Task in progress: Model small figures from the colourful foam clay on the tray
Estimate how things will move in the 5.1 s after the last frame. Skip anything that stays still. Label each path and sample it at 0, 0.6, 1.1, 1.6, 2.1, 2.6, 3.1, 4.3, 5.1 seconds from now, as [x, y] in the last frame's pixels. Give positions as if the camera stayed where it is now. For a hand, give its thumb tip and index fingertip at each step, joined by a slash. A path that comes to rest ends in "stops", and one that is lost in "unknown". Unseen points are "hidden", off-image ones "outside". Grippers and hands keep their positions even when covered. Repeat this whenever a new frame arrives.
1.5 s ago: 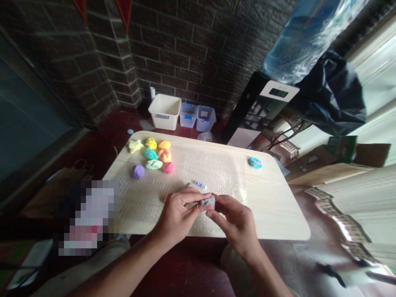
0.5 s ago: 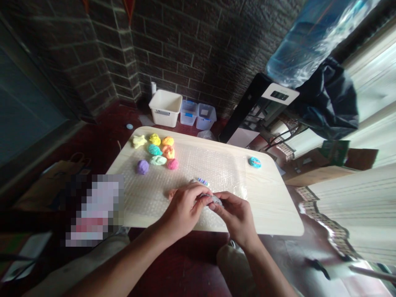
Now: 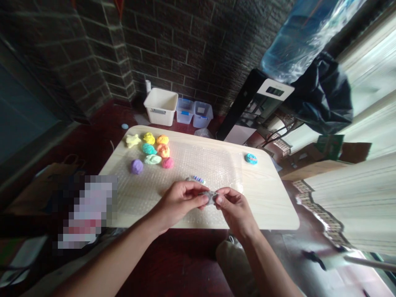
left hand: [212, 198]/[210, 192] [214, 200]/[210, 201] [214, 196]/[211, 195] [218, 204]/[214, 187] [215, 203]/[214, 201] [218, 204]/[213, 196] [213, 199]/[210, 200] [213, 200]/[208, 194] [220, 203]/[220, 188]
right hand: [216, 199]/[216, 194] [218, 200]/[214, 199] [210, 199]/[211, 183] [216, 199]/[211, 209] [213, 202]/[210, 203] [215, 203]/[213, 196] [212, 203]/[210, 202] [213, 200]/[213, 199] [213, 201]/[215, 188]

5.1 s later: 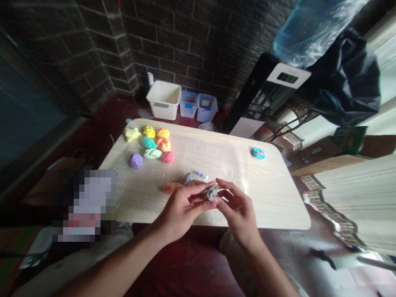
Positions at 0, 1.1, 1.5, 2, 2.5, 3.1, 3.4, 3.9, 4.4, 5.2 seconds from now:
left hand: [221, 202]/[222, 185] [206, 195]/[213, 196] [214, 196]/[218, 189] [213, 198]/[216, 189] [215, 197]/[214, 188] [209, 198]/[211, 192] [207, 197]/[214, 191] [214, 198]/[206, 192] [216, 203]/[215, 189] [215, 196]/[214, 200]
right hand: [214, 199]/[216, 185] [212, 196]/[209, 193] [217, 193]/[215, 191] [215, 196]/[211, 193] [212, 202]/[215, 194] [211, 200]/[211, 196] [216, 195]/[211, 188] [208, 208]/[209, 188] [212, 197]/[211, 191] [215, 196]/[211, 199]

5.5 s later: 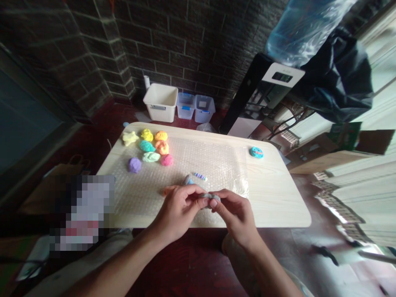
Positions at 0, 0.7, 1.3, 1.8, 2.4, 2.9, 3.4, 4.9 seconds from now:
grey foam clay lump: [212, 198] [211, 196] [213, 194] [209, 195] [229, 211] hidden hidden hidden
left hand: [213, 199]/[211, 201] [213, 199]/[210, 205] [211, 198]/[214, 200] [211, 201]/[213, 197] [182, 192]/[188, 191] [217, 215]/[220, 216] [221, 243]/[216, 242] [203, 150]/[207, 147]
right hand: [211, 202]/[208, 200] [211, 202]/[209, 201] [211, 199]/[211, 196] [210, 195]/[205, 188] [238, 198]/[228, 199] [253, 192]/[257, 218] [212, 224]/[200, 204] [214, 157]/[197, 156]

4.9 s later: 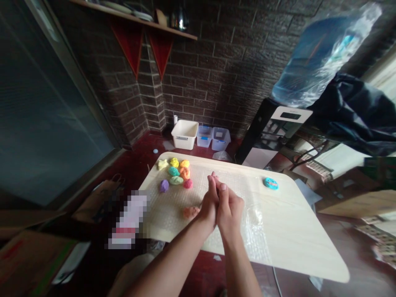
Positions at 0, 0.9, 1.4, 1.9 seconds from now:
left hand: [217, 178]/[221, 176] [203, 171]/[211, 181] [208, 170]/[217, 183] [203, 175]/[222, 183]
right hand: [225, 184]/[213, 182] [202, 190]/[200, 176] [233, 182]/[228, 175] [218, 186]/[215, 194]

